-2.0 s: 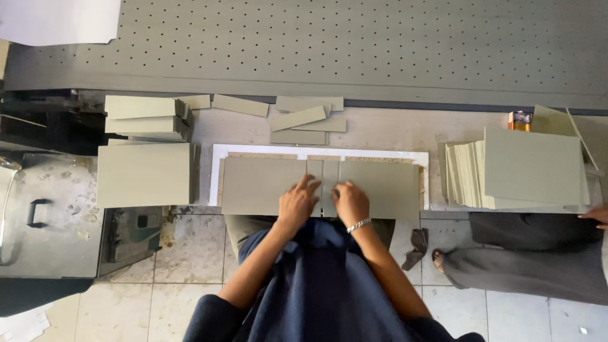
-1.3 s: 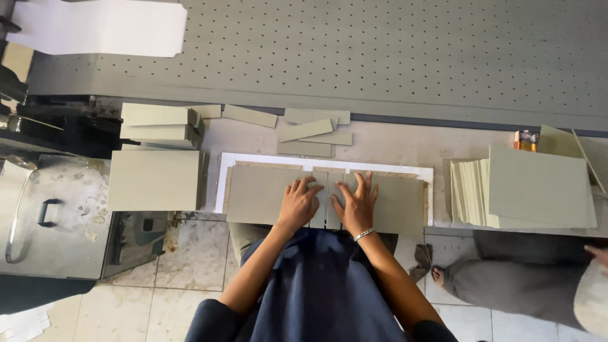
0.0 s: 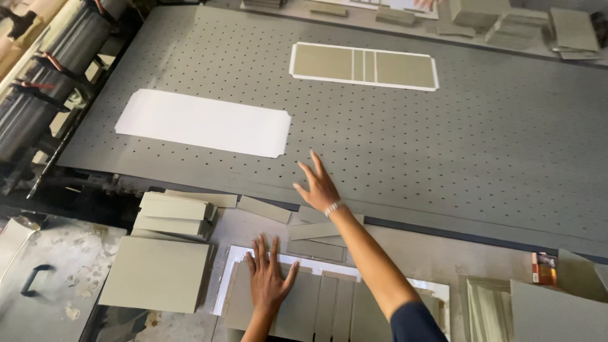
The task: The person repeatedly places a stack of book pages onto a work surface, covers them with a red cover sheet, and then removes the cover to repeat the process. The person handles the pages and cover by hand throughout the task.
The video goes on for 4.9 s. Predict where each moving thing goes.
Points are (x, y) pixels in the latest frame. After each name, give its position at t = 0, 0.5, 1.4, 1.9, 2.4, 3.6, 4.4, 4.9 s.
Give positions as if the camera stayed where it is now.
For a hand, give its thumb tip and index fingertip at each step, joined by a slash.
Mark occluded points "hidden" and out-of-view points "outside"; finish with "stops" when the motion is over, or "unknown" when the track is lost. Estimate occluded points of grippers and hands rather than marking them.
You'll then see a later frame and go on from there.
red cover sheet with white back: (203, 123) (231, 135) (473, 275) (377, 311) (353, 326) (350, 318) (338, 311) (335, 311)
left hand: (297, 264)/(275, 237) (294, 261)/(275, 237) (300, 234)/(281, 199) (225, 264)/(236, 260) (222, 282)/(244, 262) (226, 277)/(244, 261) (236, 273)/(248, 259) (235, 273)/(247, 260)
right hand: (295, 184)/(300, 163) (298, 165)/(287, 153) (586, 163)/outside (486, 260)/(488, 247) (449, 318)/(450, 306) (448, 313)/(447, 302) (442, 306)/(445, 297) (441, 305)/(445, 296)

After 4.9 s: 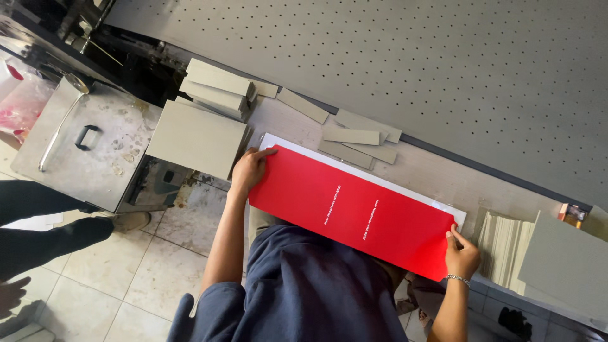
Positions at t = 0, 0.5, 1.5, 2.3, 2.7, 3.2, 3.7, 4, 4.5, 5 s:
grey cardboard panel: (567, 261) (567, 261) (567, 261) (567, 261) (567, 261) (567, 261) (578, 278) (461, 233) (490, 239) (592, 275)
left hand: (263, 160)/(275, 151) (275, 164)/(277, 151) (382, 221)/(384, 198) (300, 163)/(296, 140) (300, 165)/(293, 141) unknown
right hand: (448, 233)/(454, 226) (448, 234)/(456, 227) (424, 208)/(452, 195) (337, 199)/(352, 176) (424, 227)/(455, 213) (517, 292)/(593, 279) (567, 302)/(564, 278) (459, 257)/(439, 241) (475, 267)/(470, 249) (419, 244)/(461, 220)

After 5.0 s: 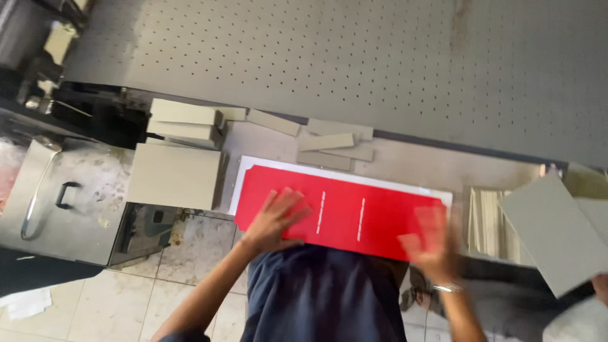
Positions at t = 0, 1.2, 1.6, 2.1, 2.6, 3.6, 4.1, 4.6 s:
red cover sheet with white back: (340, 214) (378, 83) (501, 95) stops
grey cardboard panel: hidden (324, 62) (466, 92) stops
grey cardboard panel: hidden (442, 104) (466, 87) (466, 87) (466, 87) (466, 87) hidden hidden
narrow cardboard spine strip: hidden (376, 82) (425, 67) (425, 67) (425, 67) (425, 67) hidden hidden
narrow cardboard spine strip: hidden (392, 88) (437, 72) (437, 72) (437, 72) (437, 72) hidden hidden
grey cardboard panel: (556, 233) (556, 233) (556, 233) (562, 232) (565, 242) (401, 226) (402, 224) (401, 230)
grey cardboard panel: (174, 176) (174, 176) (174, 176) (174, 176) (174, 176) (174, 176) (174, 178) (217, 199)
left hand: (303, 241)/(310, 209) (269, 38)/(258, 28) (332, 176)/(333, 157) (305, 224)/(298, 196) (309, 224)/(300, 195) (292, 216)/(295, 199) (203, 213)/(211, 185) (266, 222)/(278, 208)
right hand: (402, 238)/(435, 207) (498, 83)/(521, 71) (406, 177)/(404, 183) (490, 226)/(576, 211) (533, 249)/(539, 219) (383, 252)/(372, 232) (377, 252)/(373, 232) (371, 255)/(373, 232)

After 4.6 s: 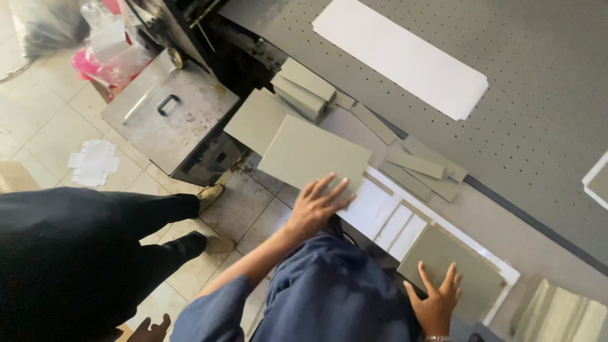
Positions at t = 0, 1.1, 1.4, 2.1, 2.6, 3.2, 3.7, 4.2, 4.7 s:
grey cardboard panel: (314, 161) (356, 195) stops
narrow cardboard spine strip: (415, 163) (415, 163) (419, 163) (388, 193) (389, 222) (384, 226) (379, 228) (374, 232) (361, 236)
narrow cardboard spine strip: hidden (436, 158) (436, 158) (421, 153) (408, 241) (397, 237) (395, 239) (387, 243) (374, 247)
left hand: (335, 204)/(355, 197) (378, 245)/(379, 225) (399, 178)/(412, 159) (382, 215)/(387, 185) (390, 250)/(395, 227) (389, 240)/(398, 225) (387, 239)/(397, 221) (393, 224)/(401, 219) (392, 225)/(408, 211)
right hand: (407, 285)/(420, 265) (419, 263)/(424, 263) (443, 190)/(450, 178) (433, 173)/(442, 161) (398, 261)/(415, 247) (390, 250)/(407, 240) (405, 242)/(422, 224) (415, 237)/(423, 225) (548, 179)/(595, 174)

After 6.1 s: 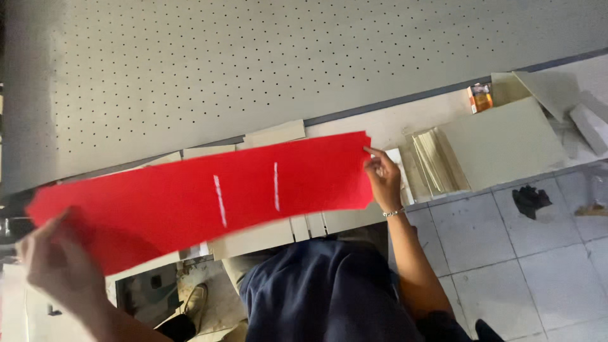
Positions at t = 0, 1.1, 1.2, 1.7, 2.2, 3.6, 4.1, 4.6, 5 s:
red cover sheet with white back: (219, 198) (296, 211) (295, 211) (297, 213) (299, 213) (294, 208) (293, 206) (299, 208) (298, 208)
left hand: (65, 218)/(67, 212) (190, 227)/(195, 207) (191, 226)/(197, 208) (206, 227)/(204, 209) (211, 223)/(211, 208) (237, 203)/(215, 189) (236, 202)/(217, 188) (265, 206)/(249, 186) (266, 215)/(254, 194)
right hand: (366, 165)/(364, 150) (397, 182)/(393, 164) (397, 183)/(392, 165) (397, 178)/(391, 163) (400, 182)/(394, 166) (329, 186)/(337, 167) (351, 171)/(361, 148) (360, 173)/(370, 150) (280, 250)/(269, 220)

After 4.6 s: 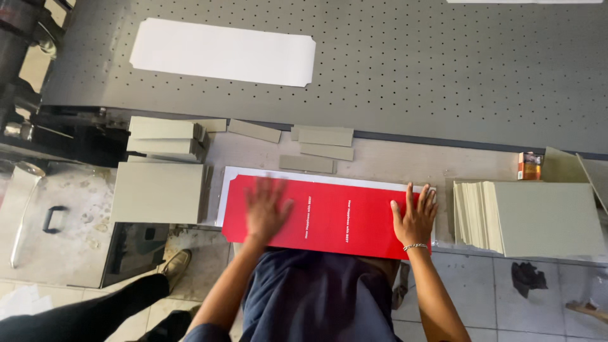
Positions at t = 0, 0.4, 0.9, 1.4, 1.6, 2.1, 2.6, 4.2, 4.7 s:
red cover sheet with white back: (327, 217) (328, 221) (329, 229) (333, 222) (332, 207) (325, 166) (188, 49) (407, 62) (407, 62)
grey cardboard panel: hidden hidden hidden hidden hidden (393, 174) (245, 61) (450, 69) (450, 69)
grey cardboard panel: hidden hidden hidden hidden hidden (233, 163) (101, 19) (330, 55) (330, 55)
narrow cardboard spine strip: hidden hidden hidden hidden hidden (313, 165) (184, 52) (389, 60) (389, 60)
narrow cardboard spine strip: hidden hidden hidden hidden hidden (333, 167) (199, 56) (409, 63) (409, 63)
grey cardboard panel: (551, 219) (551, 219) (551, 219) (551, 219) (551, 219) (551, 219) (551, 219) (532, 222) (418, 218)
left hand: (292, 202)/(285, 178) (291, 211)/(287, 188) (310, 241)/(329, 241) (294, 223)/(307, 216) (233, 198)/(238, 193) (219, 166)/(214, 150) (151, 16)/outside (286, 207)/(280, 179) (280, 218)/(272, 192)
right hand: (393, 203)/(410, 184) (294, 249)/(293, 218) (346, 241)/(329, 228) (382, 224)/(364, 214) (432, 218)/(428, 212) (440, 178)/(453, 184) (287, 49)/(294, 48) (527, 279)/(524, 233) (412, 239)/(392, 220)

